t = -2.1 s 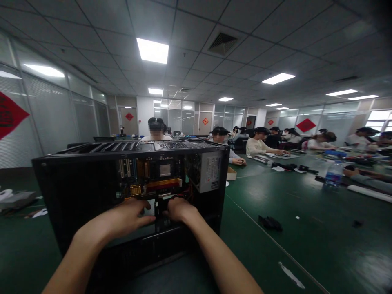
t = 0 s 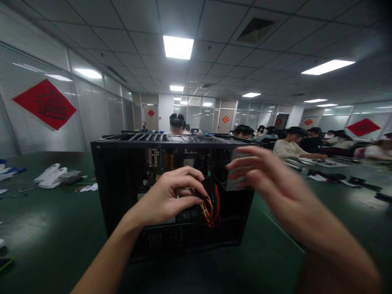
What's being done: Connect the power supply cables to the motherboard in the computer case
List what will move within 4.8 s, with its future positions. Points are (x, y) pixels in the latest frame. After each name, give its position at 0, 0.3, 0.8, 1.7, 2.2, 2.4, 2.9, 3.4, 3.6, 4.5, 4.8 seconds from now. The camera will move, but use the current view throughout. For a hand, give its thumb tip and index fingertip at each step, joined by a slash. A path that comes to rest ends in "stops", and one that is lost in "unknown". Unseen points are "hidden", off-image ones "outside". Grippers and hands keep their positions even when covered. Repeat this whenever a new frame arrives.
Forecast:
multicolored power cable bundle: (210, 203) (212, 199) (209, 199) (200, 194) (191, 198) (191, 200) (190, 203) (189, 204) (189, 203) stops
left hand: (202, 200)/(205, 199) (200, 192)/(202, 189) (198, 194)/(199, 183) (190, 178)/(194, 173) (187, 183)/(192, 180) (185, 191)/(189, 188) (182, 193)/(183, 192) stops

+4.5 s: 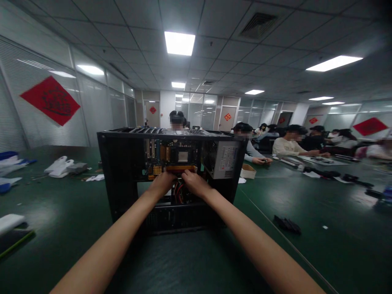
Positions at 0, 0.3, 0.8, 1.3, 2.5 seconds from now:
right hand: (187, 179)/(183, 180) (188, 181)/(184, 181) (186, 181)/(182, 181) (186, 179)/(182, 179) (192, 185)/(194, 187)

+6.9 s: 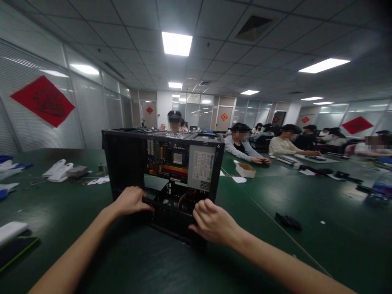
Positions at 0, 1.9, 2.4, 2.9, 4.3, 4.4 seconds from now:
black computer case: (164, 184) (170, 176) (172, 182) stops
multicolored power cable bundle: (186, 202) (186, 202) (193, 191) (186, 183) (184, 189) (184, 189)
left hand: (153, 209)/(143, 206) (178, 210)/(163, 206) (177, 210)/(163, 210) (178, 198)/(182, 175) (175, 176)/(186, 167) (174, 176)/(184, 167)

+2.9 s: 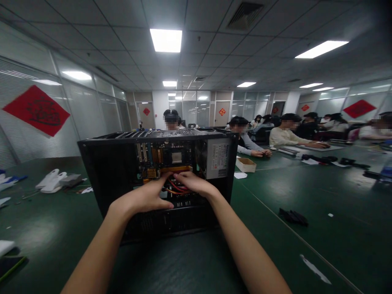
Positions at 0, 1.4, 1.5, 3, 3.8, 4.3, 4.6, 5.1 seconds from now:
multicolored power cable bundle: (178, 186) (171, 194) (172, 195) (183, 188) (177, 182) (170, 182) (174, 189) (177, 193)
left hand: (171, 203)/(175, 177) (165, 180)/(176, 169) (163, 180)/(175, 169) (179, 179)/(184, 159) (174, 173)/(177, 166) (167, 172)/(173, 164) (171, 183)/(175, 182) (169, 185)/(173, 184)

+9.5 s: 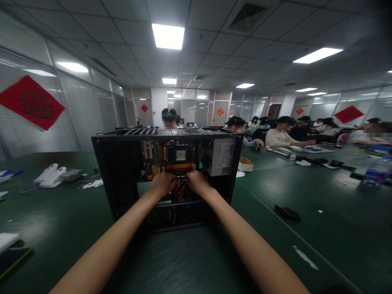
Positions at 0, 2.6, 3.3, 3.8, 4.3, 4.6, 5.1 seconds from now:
black computer case: (169, 181) hidden hidden (151, 178) (175, 174) (175, 178) (175, 179)
multicolored power cable bundle: (181, 189) hidden hidden (195, 183) stops

